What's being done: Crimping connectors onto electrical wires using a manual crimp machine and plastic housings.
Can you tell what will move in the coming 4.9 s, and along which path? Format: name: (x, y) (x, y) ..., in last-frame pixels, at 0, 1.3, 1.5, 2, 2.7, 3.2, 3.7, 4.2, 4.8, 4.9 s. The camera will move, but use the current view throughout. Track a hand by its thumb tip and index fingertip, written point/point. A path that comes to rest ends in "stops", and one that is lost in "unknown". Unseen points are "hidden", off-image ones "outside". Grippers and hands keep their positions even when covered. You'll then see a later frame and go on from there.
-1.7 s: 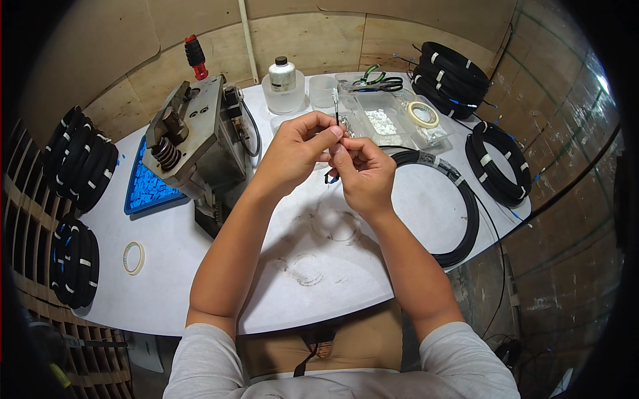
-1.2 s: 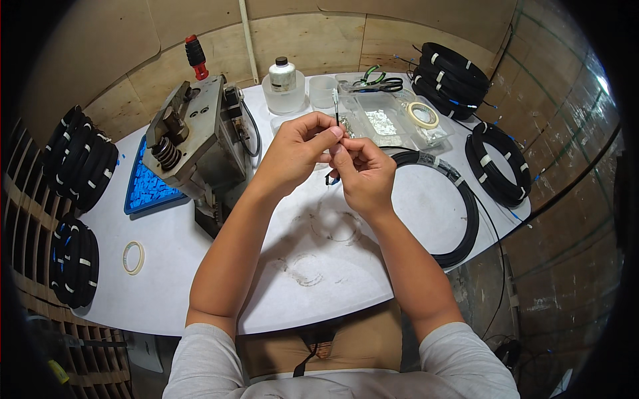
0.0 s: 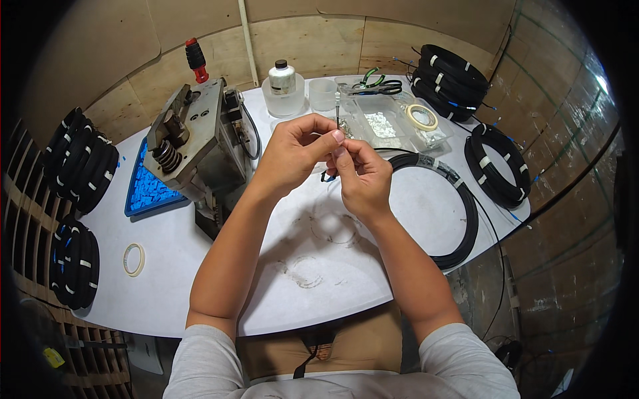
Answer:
right hand: (338, 149)/(333, 146) (335, 144)/(319, 151) (337, 143)/(321, 151) (337, 143)/(323, 157) (338, 143)/(324, 158) (341, 143)/(326, 159) (341, 141)/(330, 161) (336, 146)/(329, 159) (339, 146)/(332, 154) (342, 145)/(329, 152)

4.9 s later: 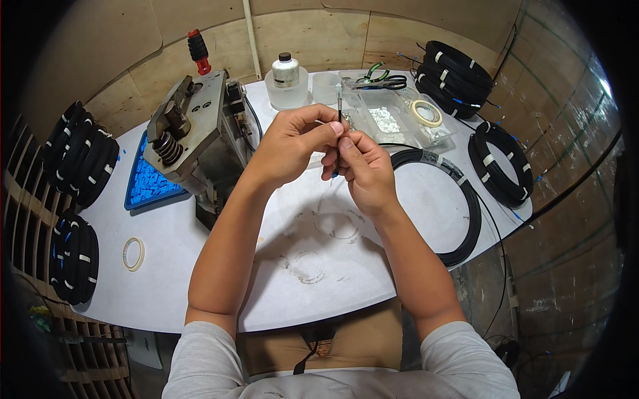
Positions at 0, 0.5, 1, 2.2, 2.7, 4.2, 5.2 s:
left hand: (340, 123)/(345, 133) (344, 131)/(349, 139) (350, 138)/(346, 136) (343, 127)/(344, 132) stops
right hand: (346, 139)/(333, 146) (340, 142)/(327, 146) (331, 152)/(328, 144) (340, 145)/(334, 147) (342, 141)/(336, 146) (340, 141)/(331, 145) (340, 147)/(340, 147)

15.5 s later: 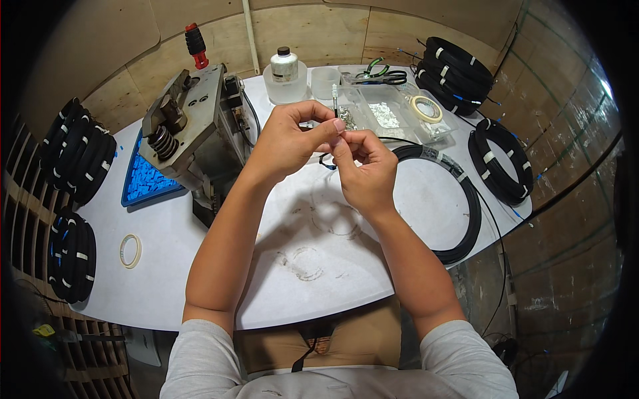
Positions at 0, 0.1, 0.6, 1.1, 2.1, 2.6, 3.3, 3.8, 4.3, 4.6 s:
black cable with white connector tip: (337, 126) (338, 126) (334, 122) (345, 141) stops
left hand: (342, 123)/(339, 126) (341, 123)/(340, 126) (336, 116)/(336, 119) (162, 86)/(172, 93) (185, 162)/(185, 158) (168, 153)/(169, 147) (153, 156)/(154, 148) stops

